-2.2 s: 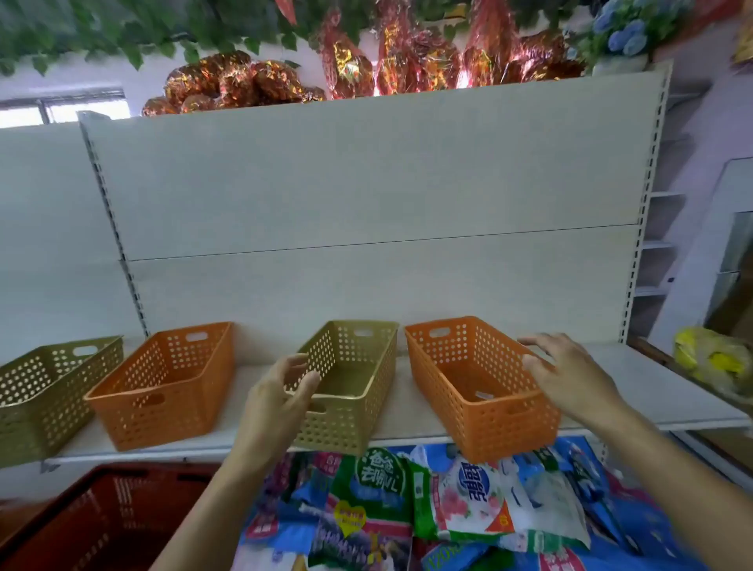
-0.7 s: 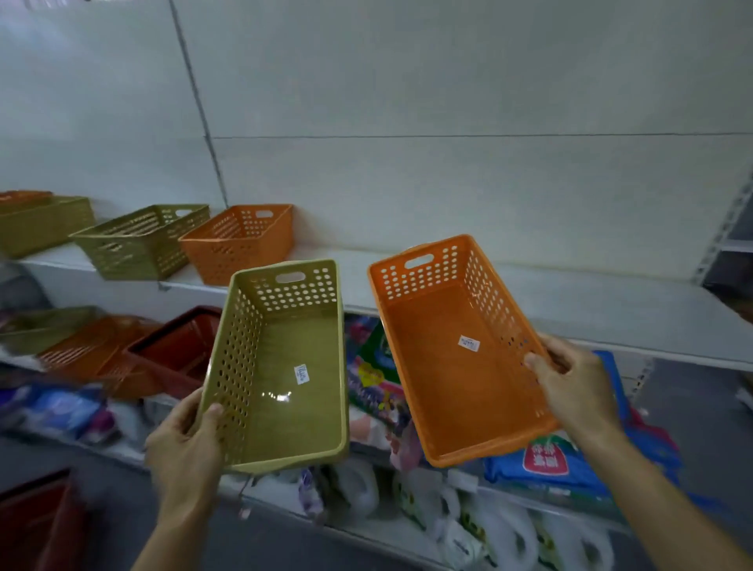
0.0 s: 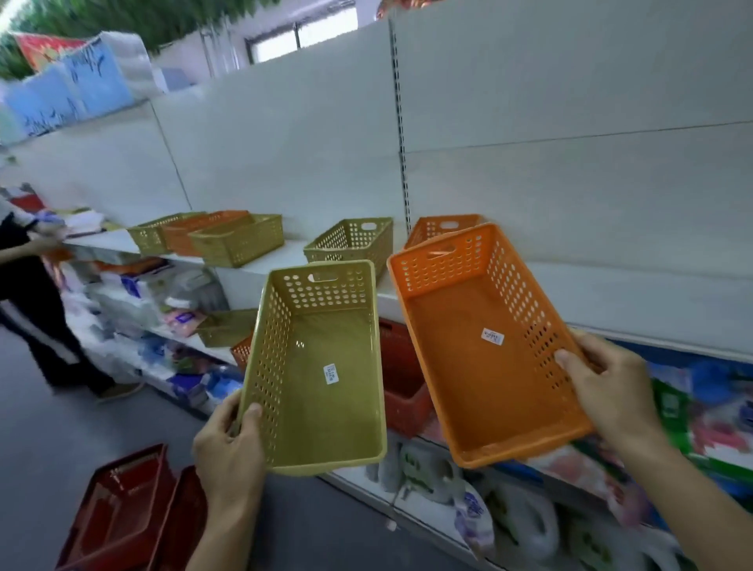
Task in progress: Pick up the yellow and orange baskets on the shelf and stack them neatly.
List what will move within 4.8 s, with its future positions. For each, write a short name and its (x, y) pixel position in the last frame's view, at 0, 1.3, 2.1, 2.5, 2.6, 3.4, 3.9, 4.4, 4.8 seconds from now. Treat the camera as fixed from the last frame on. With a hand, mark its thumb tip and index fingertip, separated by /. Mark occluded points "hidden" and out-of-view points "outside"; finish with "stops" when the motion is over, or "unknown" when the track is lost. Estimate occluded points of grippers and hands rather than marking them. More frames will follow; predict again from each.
yellow perforated plastic basket: (320, 369) (325, 184) (323, 191) (331, 232) (329, 231) (328, 239) stops
orange perforated plastic basket: (488, 344) (457, 204) (466, 242) stops
left hand: (253, 405)/(251, 384) (289, 198)/(289, 191) (295, 212)/(301, 197) (307, 223)/(318, 221) (306, 225)/(313, 219) (170, 282)/(177, 274) (140, 250)/(145, 243) (177, 223)/(175, 225) (187, 221)/(183, 238)
right hand: (559, 353)/(554, 332) (478, 199)/(477, 196) (345, 211)/(351, 184) (342, 227)/(359, 216) (333, 226)/(347, 212) (199, 277)/(204, 268) (197, 241)/(199, 233) (232, 219)/(254, 219) (241, 230)/(245, 229)

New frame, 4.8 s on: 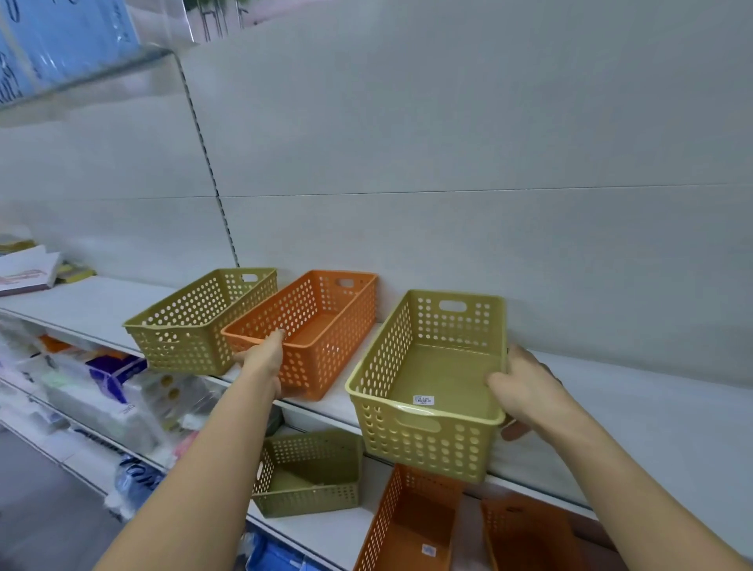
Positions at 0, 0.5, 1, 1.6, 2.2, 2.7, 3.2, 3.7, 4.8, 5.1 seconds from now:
yellow perforated plastic basket: (433, 379) (446, 375) (505, 462) hidden hidden hidden outside outside outside outside
orange perforated plastic basket: (308, 330) (304, 324) (281, 369) (682, 368) hidden hidden hidden hidden hidden hidden
left hand: (280, 324)/(257, 352) (244, 382)/(218, 349) (217, 465)/(179, 415) (577, 547)/(446, 430) unknown
right hand: (489, 380)/(481, 369) (512, 406)/(501, 382) outside/(618, 518) unknown

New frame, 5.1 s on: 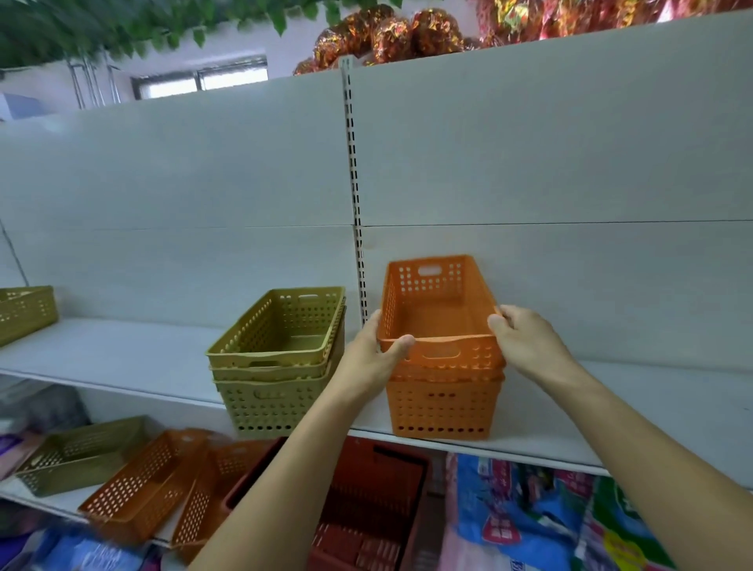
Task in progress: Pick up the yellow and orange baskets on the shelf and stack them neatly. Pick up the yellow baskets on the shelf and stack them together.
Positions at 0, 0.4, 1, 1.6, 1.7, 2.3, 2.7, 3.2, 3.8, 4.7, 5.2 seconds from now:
orange perforated plastic basket: (438, 316) (352, 347) stops
yellow perforated plastic basket: (23, 313) (23, 313) (23, 313) (23, 313) (23, 313) outside outside outside outside outside outside
yellow perforated plastic basket: (82, 454) (82, 454) (82, 454) (82, 454) (82, 454) (82, 454) (82, 454) (82, 454) (82, 454) (48, 464) (2, 474)
left hand: (418, 335)/(400, 306) (348, 375)/(327, 336) outside outside outside outside outside outside outside outside outside
right hand: (491, 316)/(486, 317) (399, 372)/(400, 333) outside outside outside outside outside outside (94, 445)/(113, 440) (76, 477)/(89, 465) (28, 514)/(57, 492)

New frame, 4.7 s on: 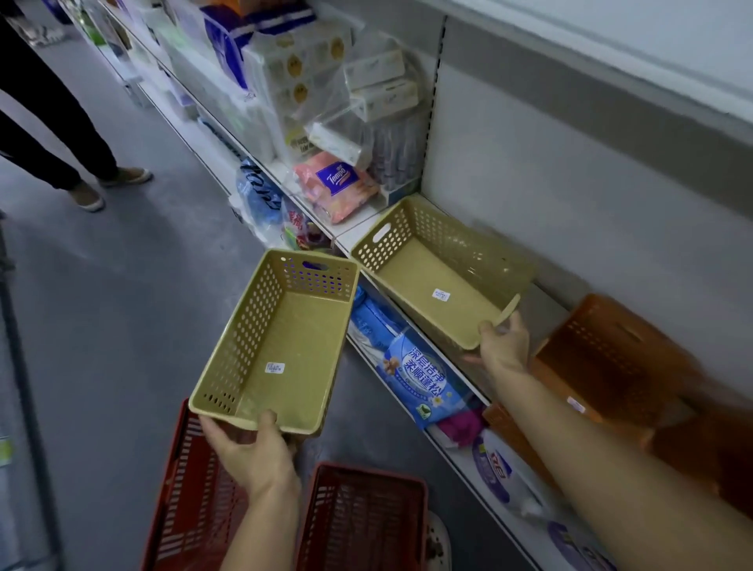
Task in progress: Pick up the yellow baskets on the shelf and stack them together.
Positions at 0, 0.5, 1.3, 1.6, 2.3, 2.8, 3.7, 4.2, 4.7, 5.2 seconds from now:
yellow perforated plastic basket: (280, 341) (229, 430) hidden hidden hidden hidden hidden hidden hidden hidden
yellow perforated plastic basket: (441, 273) (527, 380) hidden hidden hidden hidden hidden hidden hidden hidden
left hand: (274, 415)/(202, 404) outside/(58, 569) unknown
right hand: (484, 324)/(495, 307) (597, 562)/(629, 510) unknown

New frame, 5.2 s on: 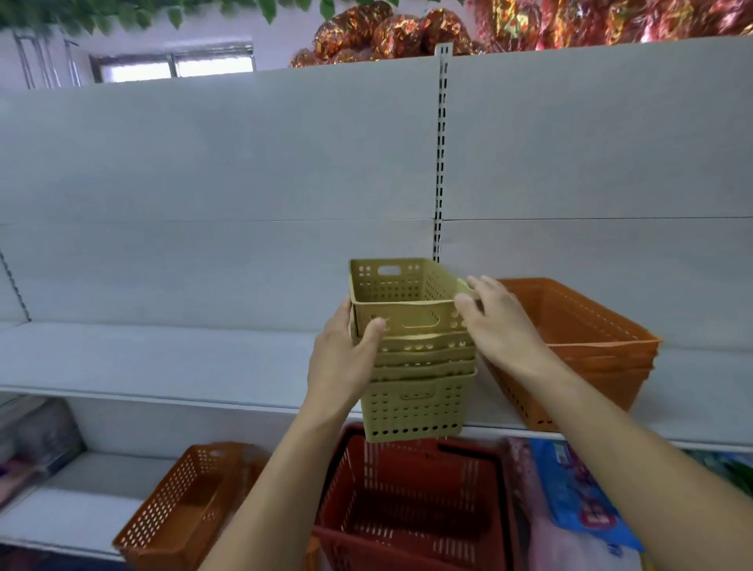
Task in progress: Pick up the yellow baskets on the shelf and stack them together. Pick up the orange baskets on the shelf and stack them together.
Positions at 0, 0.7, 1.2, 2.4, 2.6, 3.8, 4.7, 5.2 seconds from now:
orange perforated plastic basket: (182, 506) (182, 506) (182, 506) (183, 511) (164, 519) outside outside (551, 539)
orange perforated plastic basket: (247, 559) (247, 559) (247, 559) (244, 504) (236, 512) outside (743, 470) outside
left hand: (384, 316)/(378, 294) (272, 544)/(275, 522) outside/(158, 567) (128, 549)/(136, 538) (112, 557)/(125, 536) outside outside outside
right hand: (461, 297)/(462, 284) (333, 529)/(319, 497) (236, 569)/(252, 556) (282, 528)/(287, 520) (276, 533)/(281, 518) outside outside outside

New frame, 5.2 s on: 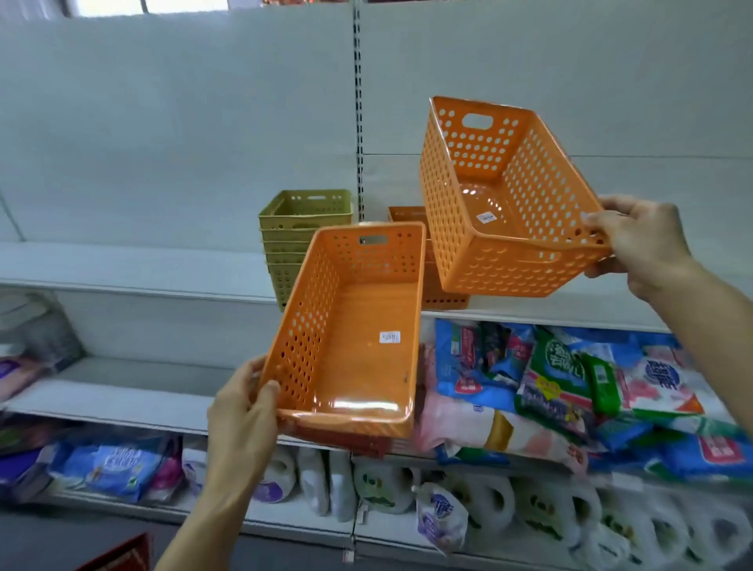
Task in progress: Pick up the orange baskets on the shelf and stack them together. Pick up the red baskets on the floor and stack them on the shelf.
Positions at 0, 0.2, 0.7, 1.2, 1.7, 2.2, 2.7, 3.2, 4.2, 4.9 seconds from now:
orange perforated plastic basket: (353, 330) (355, 260) (314, 115) (339, 121) (441, 144) (439, 201) (439, 210) (439, 210) hidden hidden
orange perforated plastic basket: (506, 198) (523, 177) (473, 152) (439, 225) (439, 225) (439, 225) (439, 225) (439, 225) hidden hidden
red shopping basket with black handles: (347, 440) (347, 440) (347, 440) (347, 440) (347, 440) (347, 440) (347, 440) (347, 440) (330, 349) (168, 476)
left hand: (271, 382)/(279, 356) (273, 314)/(280, 286) (264, 141)/(258, 123) (291, 145)/(281, 130) (403, 157)/(405, 145) (422, 201)/(420, 196) (402, 268)/(394, 249) (343, 422)/(341, 415) (321, 411)/(309, 408) outside
right hand: (585, 215)/(581, 202) (595, 190)/(588, 180) (519, 169)/(512, 161) (479, 178)/(486, 177) (487, 145)/(481, 138) (475, 193)/(478, 191) (440, 274)/(440, 255) (421, 402)/(415, 388) (390, 421)/(394, 421) (266, 450)/(272, 441)

